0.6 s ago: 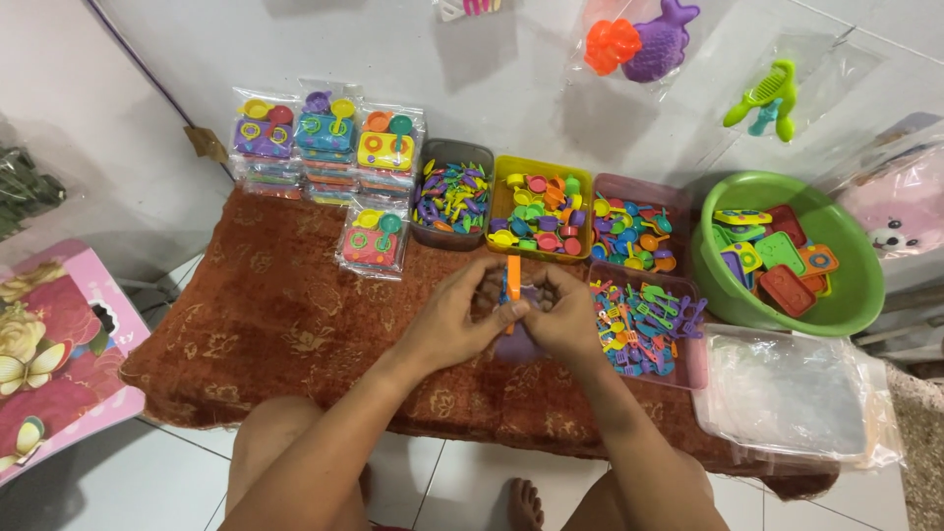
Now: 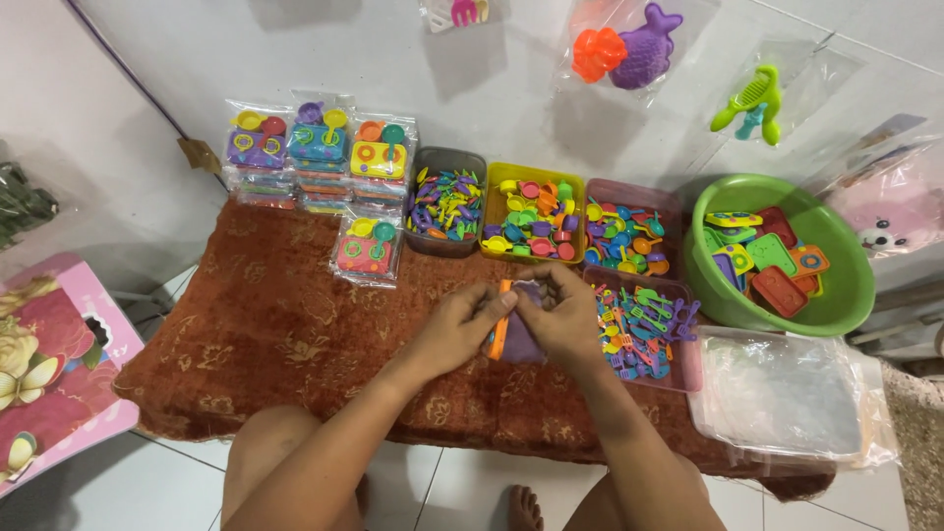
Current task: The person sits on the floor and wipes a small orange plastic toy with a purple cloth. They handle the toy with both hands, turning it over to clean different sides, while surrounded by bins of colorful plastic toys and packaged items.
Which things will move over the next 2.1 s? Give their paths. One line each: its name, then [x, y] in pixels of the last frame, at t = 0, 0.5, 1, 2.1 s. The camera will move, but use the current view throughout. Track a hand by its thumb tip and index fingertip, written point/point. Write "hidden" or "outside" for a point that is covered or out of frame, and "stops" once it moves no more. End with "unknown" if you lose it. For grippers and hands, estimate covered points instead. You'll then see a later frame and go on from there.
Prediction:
small orange plastic toy: [500, 320] [502, 318] [491, 328] [483, 303]
left hand: [511, 297]/[505, 312] [513, 299]/[517, 279] [508, 283]/[517, 306] [484, 258]/[499, 283]
right hand: [512, 288]/[517, 269] [518, 296]/[522, 289] [509, 295]/[511, 290] [528, 277]/[522, 264]

